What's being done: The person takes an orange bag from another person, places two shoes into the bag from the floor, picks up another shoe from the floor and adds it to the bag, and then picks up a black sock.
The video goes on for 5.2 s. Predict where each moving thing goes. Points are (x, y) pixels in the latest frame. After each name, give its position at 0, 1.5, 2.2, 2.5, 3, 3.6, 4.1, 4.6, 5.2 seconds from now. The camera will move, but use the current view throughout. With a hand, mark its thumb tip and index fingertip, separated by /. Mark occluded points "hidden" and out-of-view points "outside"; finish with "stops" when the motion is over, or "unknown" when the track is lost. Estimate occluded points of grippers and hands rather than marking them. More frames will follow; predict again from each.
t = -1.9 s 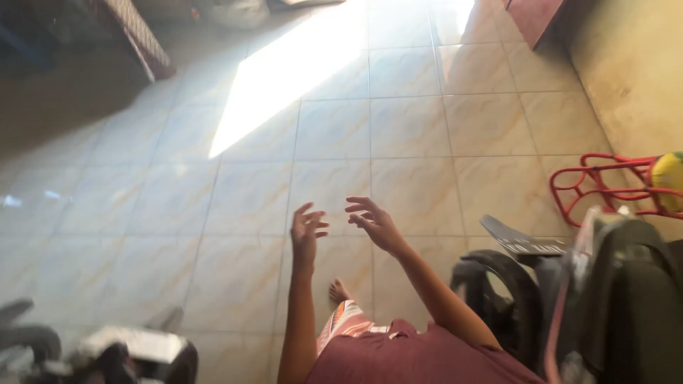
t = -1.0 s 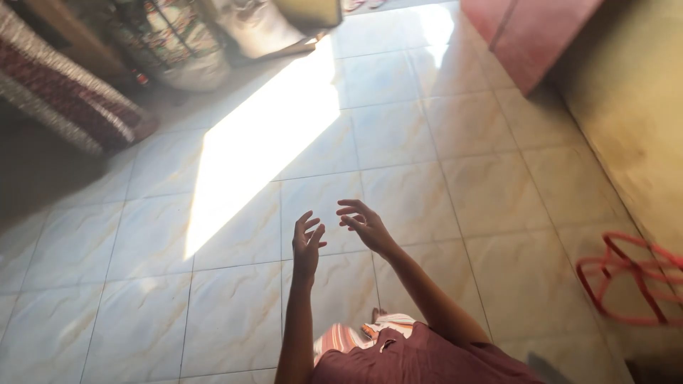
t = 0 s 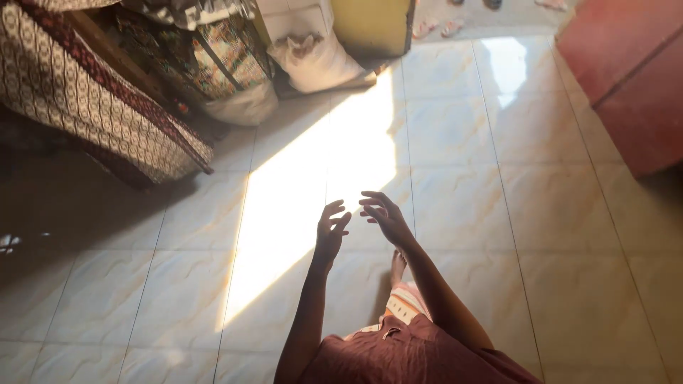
white tote bag: (187, 6) (187, 6) (187, 6) outside outside outside outside outside outside
left hand: (349, 214)/(342, 202) (321, 62)/(303, 51) (291, 58)/(280, 57) (279, 34)/(272, 33) (275, 26)/(263, 26) outside (250, 4)/(245, 5) (248, 5)/(243, 6) outside/(239, 2)
right hand: (366, 207)/(363, 194) (334, 53)/(331, 51) (309, 25)/(304, 22) (286, 14)/(282, 11) (266, 21)/(265, 23) (255, 2)/outside outside outside outside

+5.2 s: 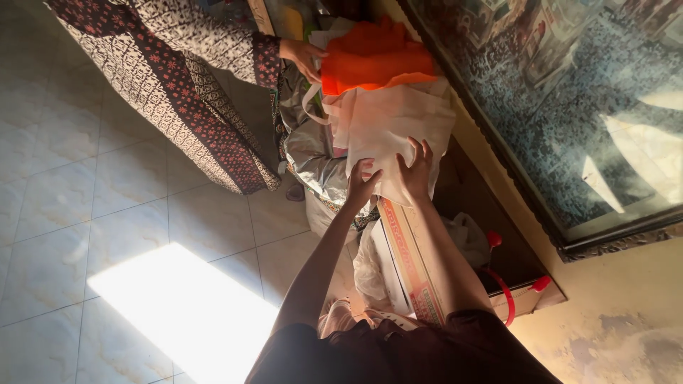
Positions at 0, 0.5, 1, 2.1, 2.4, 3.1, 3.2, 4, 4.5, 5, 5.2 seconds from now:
orange tote bag: (376, 60) (376, 60) (406, 81) (417, 372) outside outside outside outside outside outside outside
left hand: (382, 173)/(372, 160) (379, 173)/(366, 163) (359, 176)/(350, 169) (396, 376)/(416, 363) outside outside outside outside outside outside outside
right hand: (398, 156)/(411, 139) (378, 113)/(387, 93) (407, 86)/(406, 73) (429, 360)/(432, 336) outside outside outside outside outside outside outside

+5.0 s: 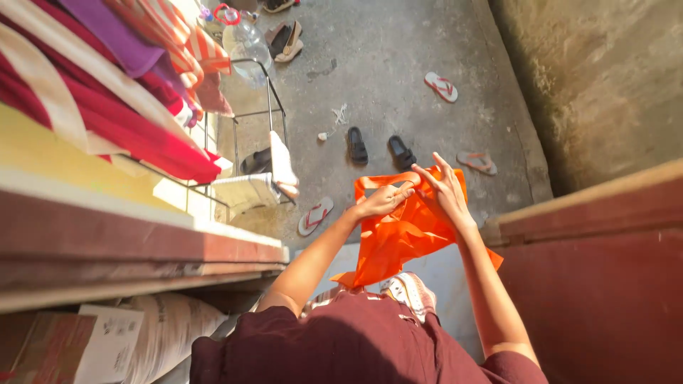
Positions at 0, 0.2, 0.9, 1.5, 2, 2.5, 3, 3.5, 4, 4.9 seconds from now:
orange tote bag: (403, 233) (413, 175) (387, 93) (358, 7) outside outside (302, 25) (294, 68) (278, 86) (277, 62)
pair of beige heeled shoes: (290, 46) (290, 46) (290, 46) (290, 46) (290, 46) (290, 46) (290, 46) (290, 46) (291, 1) outside
left hand: (410, 191)/(397, 205) (394, 131)/(388, 151) (359, 126)/(355, 129) (318, 10)/(324, 7) (288, 10)/(289, 12) (288, 21)/(287, 22) (311, 37)/(302, 42) (290, 77)/(285, 85) (267, 88)/(263, 94) (260, 37)/(259, 48)
right hand: (417, 191)/(415, 165) (426, 155)/(426, 129) (417, 31)/(409, 37) outside outside outside outside (306, 18)/(297, 21) (303, 45)/(287, 50) (290, 3)/(276, 17)

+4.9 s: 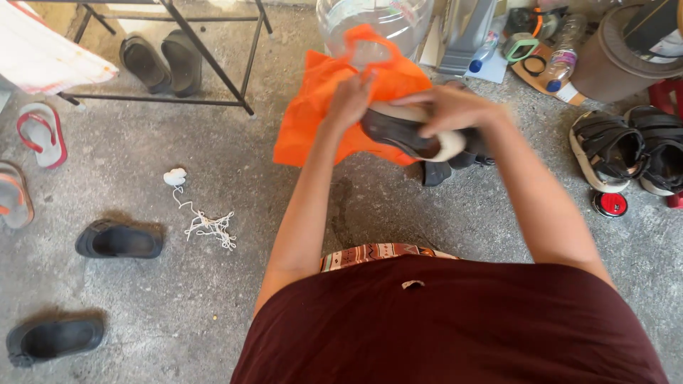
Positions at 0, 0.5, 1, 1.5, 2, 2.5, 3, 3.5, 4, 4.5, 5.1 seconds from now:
orange tote bag: (326, 107) (376, 113) (282, 125) (315, 117) (303, 110) (302, 122) (310, 133) (333, 136) (325, 135) (304, 132) (357, 139)
pair of beige heeled shoes: (411, 130) (401, 150) (365, 128) (378, 129) (365, 136) (364, 145) (358, 173) (382, 178) (396, 171) (377, 165) (435, 163)
pair of black shoes: (438, 169) (438, 169) (438, 169) (438, 169) (433, 137) (425, 128) (420, 111) (457, 122) (379, 110) (393, 133) (407, 137)
brown and black sandals: (470, 149) (470, 149) (470, 149) (470, 149) (470, 149) (470, 149) (470, 149) (470, 149) (470, 149) (470, 149) (470, 120)
left hand: (372, 73)/(367, 77) (355, 73)/(349, 67) (310, 55)/(326, 56) (352, 68)/(352, 78) (265, 46)/(282, 45) (277, 63)/(291, 64) (306, 76)/(315, 82) (338, 81)/(342, 82) (330, 71)/(338, 71) (325, 69)/(325, 82) (334, 73)/(338, 90)
right hand: (428, 140)/(394, 104) (388, 105)/(382, 108) (371, 161)/(372, 123) (393, 148)/(400, 105) (436, 127)/(437, 106) (409, 167)/(432, 140) (451, 125)/(442, 123) (503, 128)/(480, 118) (408, 137)/(392, 123) (433, 123)/(414, 113) (423, 88)/(406, 84)

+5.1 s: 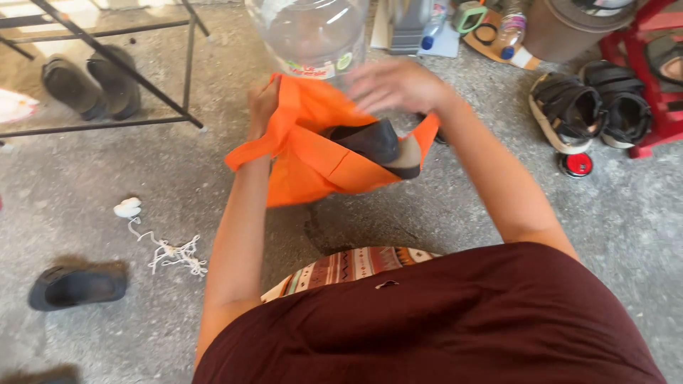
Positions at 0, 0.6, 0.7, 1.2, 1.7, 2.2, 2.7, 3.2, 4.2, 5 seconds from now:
orange tote bag: (315, 144) (319, 158) (320, 152) (319, 149) (323, 139) (320, 143) (324, 143) (339, 141) (333, 133) (397, 132)
pair of beige heeled shoes: (403, 158) (373, 210) (376, 204) (376, 197) (383, 189) (386, 192) (383, 195) (389, 182) (401, 152) (482, 182)
pair of black shoes: (365, 141) (349, 171) (353, 165) (353, 161) (360, 151) (364, 155) (369, 173) (370, 162) (373, 137) (412, 148)
brown and black sandals: (422, 104) (430, 103) (431, 100) (418, 106) (403, 74) (395, 91) (371, 117) (384, 110) (367, 86) (419, 17)
left hand: (278, 73)/(287, 91) (296, 91)/(303, 102) (295, 87)/(304, 97) (298, 81)/(302, 93) (312, 67)/(314, 75) (316, 66)/(318, 82) (343, 71)/(329, 86) (384, 80)/(376, 98) (330, 60)/(331, 80) outside
right hand: (378, 82)/(360, 79) (435, 130)/(457, 117) (430, 131)/(458, 115) (415, 138)/(428, 135) (428, 133)/(433, 100) (429, 151)/(435, 109) (426, 147)/(408, 110) (388, 154)/(380, 119) (452, 115)/(451, 118) (506, 197)/(493, 200)

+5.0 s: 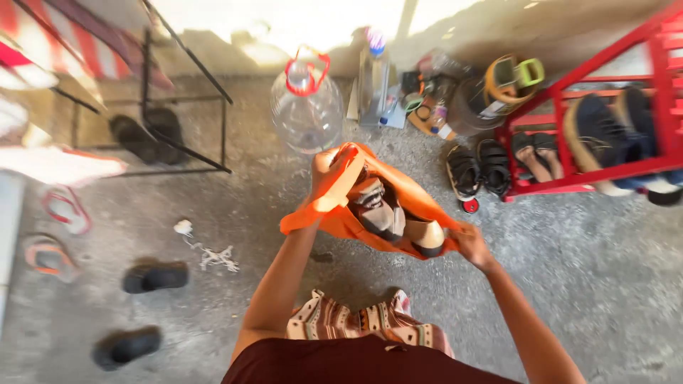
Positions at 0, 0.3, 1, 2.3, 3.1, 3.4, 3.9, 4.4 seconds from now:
orange tote bag: (374, 208) (460, 222) (665, 323) outside outside outside outside outside
pair of beige heeled shoes: (424, 236) (429, 237) (620, 321) outside outside outside (656, 182) (637, 174)
left hand: (356, 151)/(359, 162) (405, 163)/(407, 171) (540, 235)/(540, 232) outside outside/(682, 175) outside outside outside
right hand: (451, 234)/(444, 235) (550, 247)/(538, 256) outside outside outside outside outside (682, 170)/(680, 164)

